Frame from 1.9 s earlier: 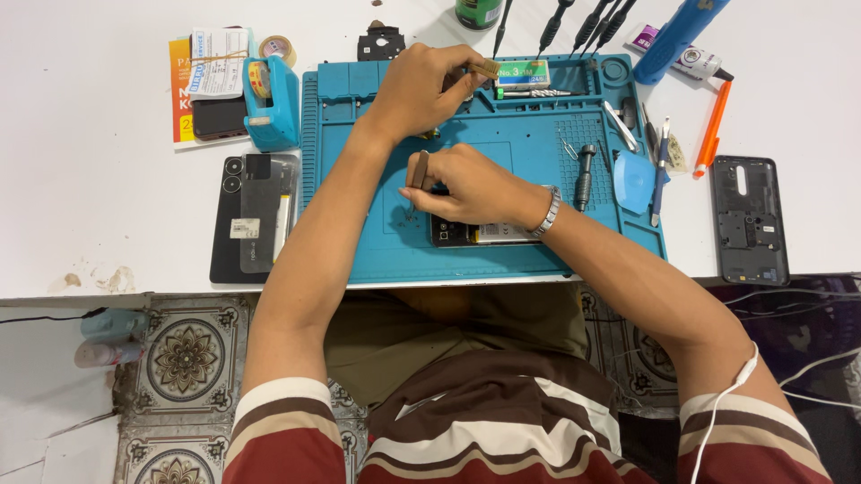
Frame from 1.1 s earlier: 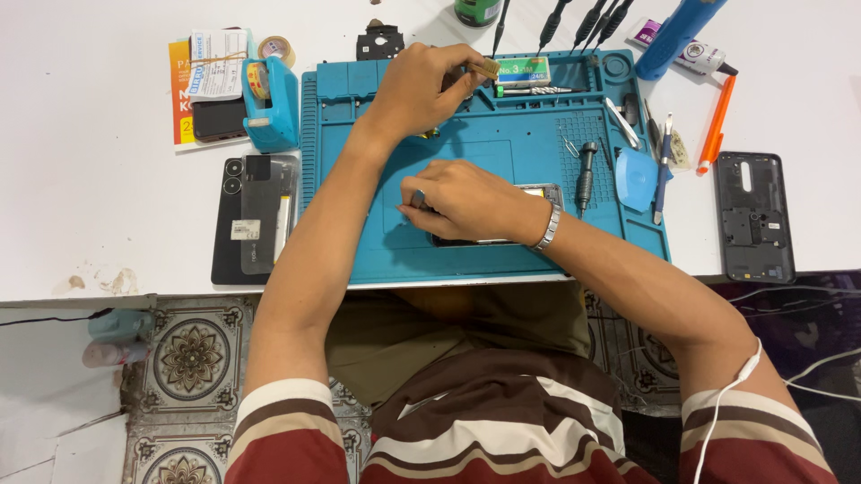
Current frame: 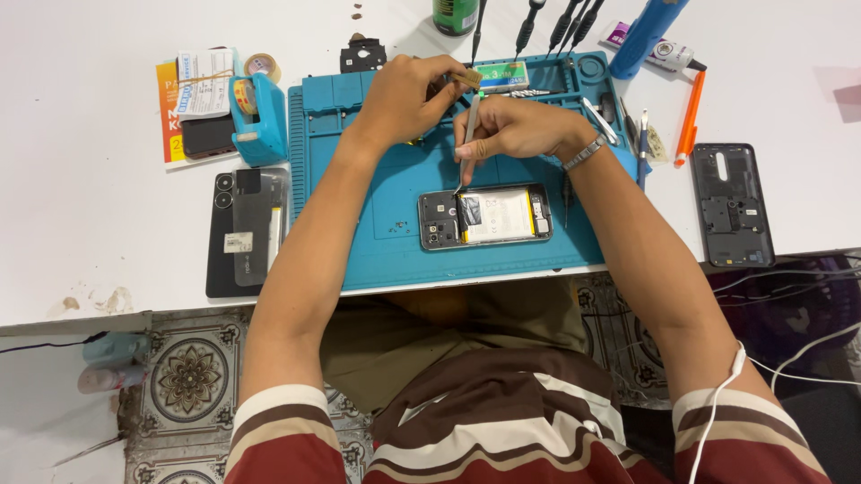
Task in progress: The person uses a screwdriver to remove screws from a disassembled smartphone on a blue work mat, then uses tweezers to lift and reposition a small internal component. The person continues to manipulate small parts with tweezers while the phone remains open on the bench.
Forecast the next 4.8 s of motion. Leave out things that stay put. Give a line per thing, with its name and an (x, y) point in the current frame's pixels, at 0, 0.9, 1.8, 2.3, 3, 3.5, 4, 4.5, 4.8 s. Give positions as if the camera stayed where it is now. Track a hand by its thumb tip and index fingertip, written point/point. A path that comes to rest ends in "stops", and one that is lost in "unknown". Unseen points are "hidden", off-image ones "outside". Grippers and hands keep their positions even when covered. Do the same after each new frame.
metal tweezers: (468, 140) (466, 145) (464, 144) (465, 145) (450, 144) (424, 180) (426, 182) (425, 180) (436, 183)
right hand: (457, 154)/(469, 163) (456, 162)/(465, 168) (453, 167)/(464, 168) (452, 166)/(463, 168) (435, 170)/(439, 171) (413, 205)/(408, 194) (414, 210)/(421, 206) (413, 212)/(413, 206) (426, 205)/(421, 202)

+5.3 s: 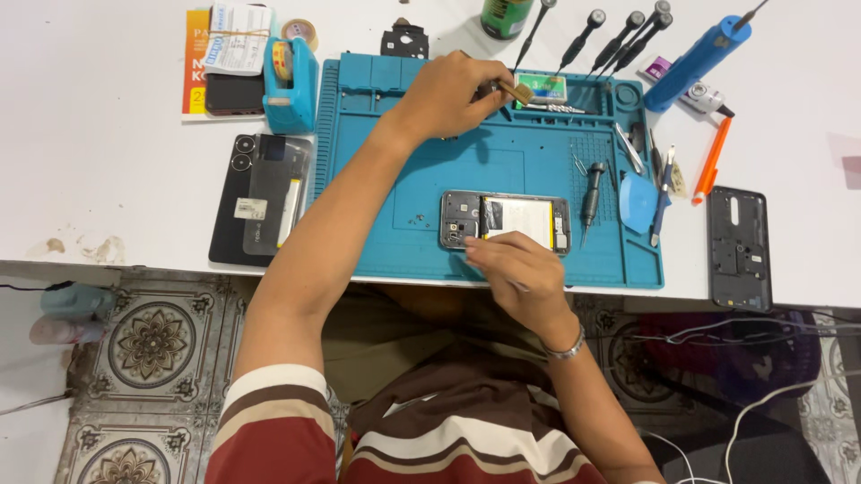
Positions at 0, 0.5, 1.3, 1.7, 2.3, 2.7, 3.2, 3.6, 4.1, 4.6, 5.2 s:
metal tweezers: (496, 270) (486, 276) (488, 263) (467, 250) (462, 239) (463, 237) (460, 243) (456, 241) (476, 230) (530, 236) (528, 236)
right hand: (478, 256)/(471, 244) (464, 267)/(461, 254) (462, 259)/(464, 239) (449, 253)/(445, 237) (444, 245)/(442, 228) (445, 241)/(443, 226) (442, 248)/(438, 230) (439, 249)/(435, 231) (453, 233)/(448, 226) (506, 230)/(505, 232) (505, 230)/(505, 227)

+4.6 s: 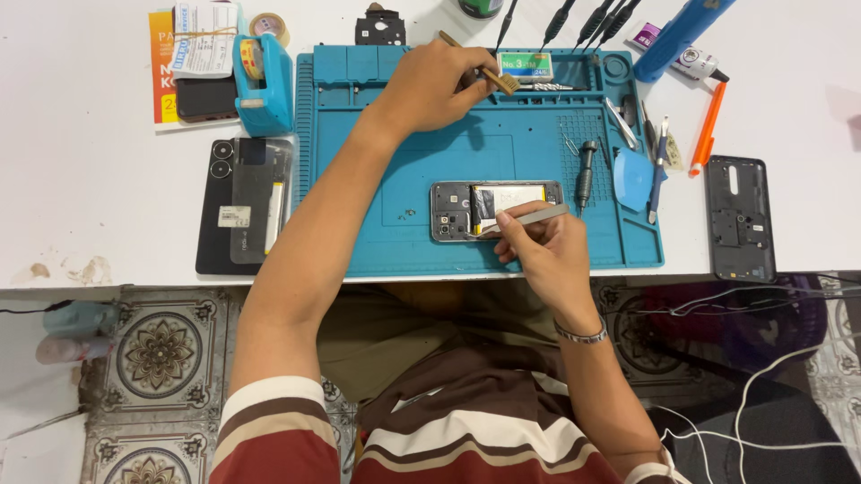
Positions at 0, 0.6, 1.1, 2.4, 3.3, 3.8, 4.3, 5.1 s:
metal tweezers: (526, 219) (524, 219) (527, 221) (459, 210) (518, 232) (509, 226) stops
right hand: (501, 215)/(500, 217) (500, 215)/(500, 212) (502, 219)/(505, 210) (440, 215)/(438, 203) (495, 224)/(494, 207) (488, 221)/(490, 204) (488, 223)/(489, 207) (486, 225)/(488, 211)

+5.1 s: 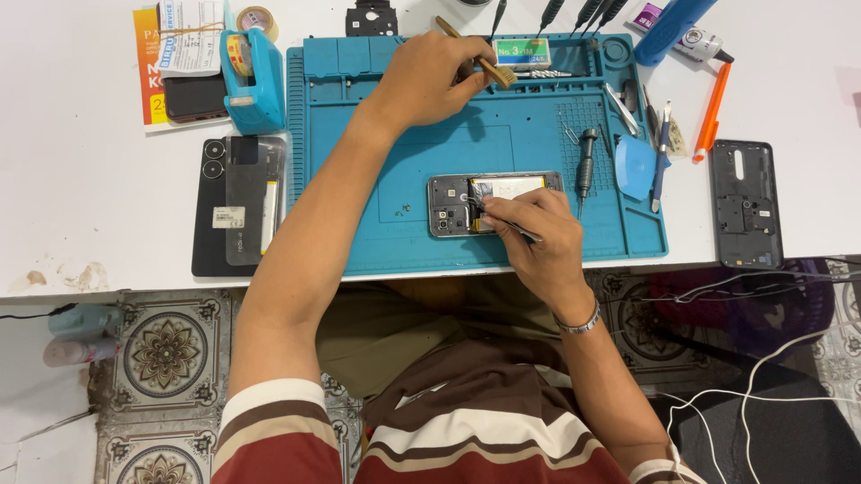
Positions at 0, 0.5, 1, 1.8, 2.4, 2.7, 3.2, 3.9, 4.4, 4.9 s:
metal tweezers: (509, 221) (508, 221) (507, 219) (447, 198) (449, 199) (450, 198) (591, 256) (599, 265) (610, 249) (589, 245)
right hand: (487, 218)/(488, 203) (490, 217)/(492, 207) (488, 214)/(490, 204) (432, 208)/(428, 194) (431, 208)/(430, 196) (432, 205)/(430, 196) (570, 228)/(569, 226) (577, 246)/(583, 244) (587, 233)/(594, 227) (570, 227)/(578, 220)

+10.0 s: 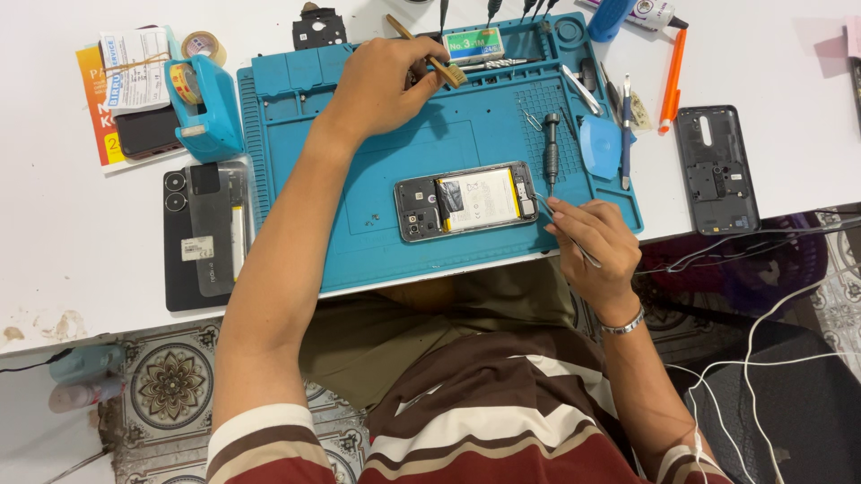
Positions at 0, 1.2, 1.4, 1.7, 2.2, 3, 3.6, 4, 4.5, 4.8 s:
metal tweezers: (570, 233) (422, 235) (422, 233) (421, 222) (549, 155) (583, 143) (587, 143) (588, 147) (430, 226) (415, 220)
small wooden brush: (425, 52) (438, 49) (442, 47) (443, 46) (439, 49) (428, 52) (429, 51) (430, 51) (435, 51) (442, 48)
left hand: (439, 79)/(445, 60) (450, 73)/(454, 54) (452, 70)/(455, 53) (455, 70)/(457, 52) (452, 73)/(457, 56) (440, 78)/(446, 60) (441, 79)/(447, 61) (442, 79)/(448, 61) (449, 79)/(453, 61) (455, 75)/(459, 55)
right hand: (546, 218)/(558, 213) (403, 245)/(399, 228) (405, 241)/(399, 223) (408, 231)/(403, 215) (524, 160)/(523, 155) (563, 136)/(572, 133) (563, 139)/(571, 136) (567, 143)/(577, 136) (412, 236)/(410, 217) (399, 231)/(397, 215)

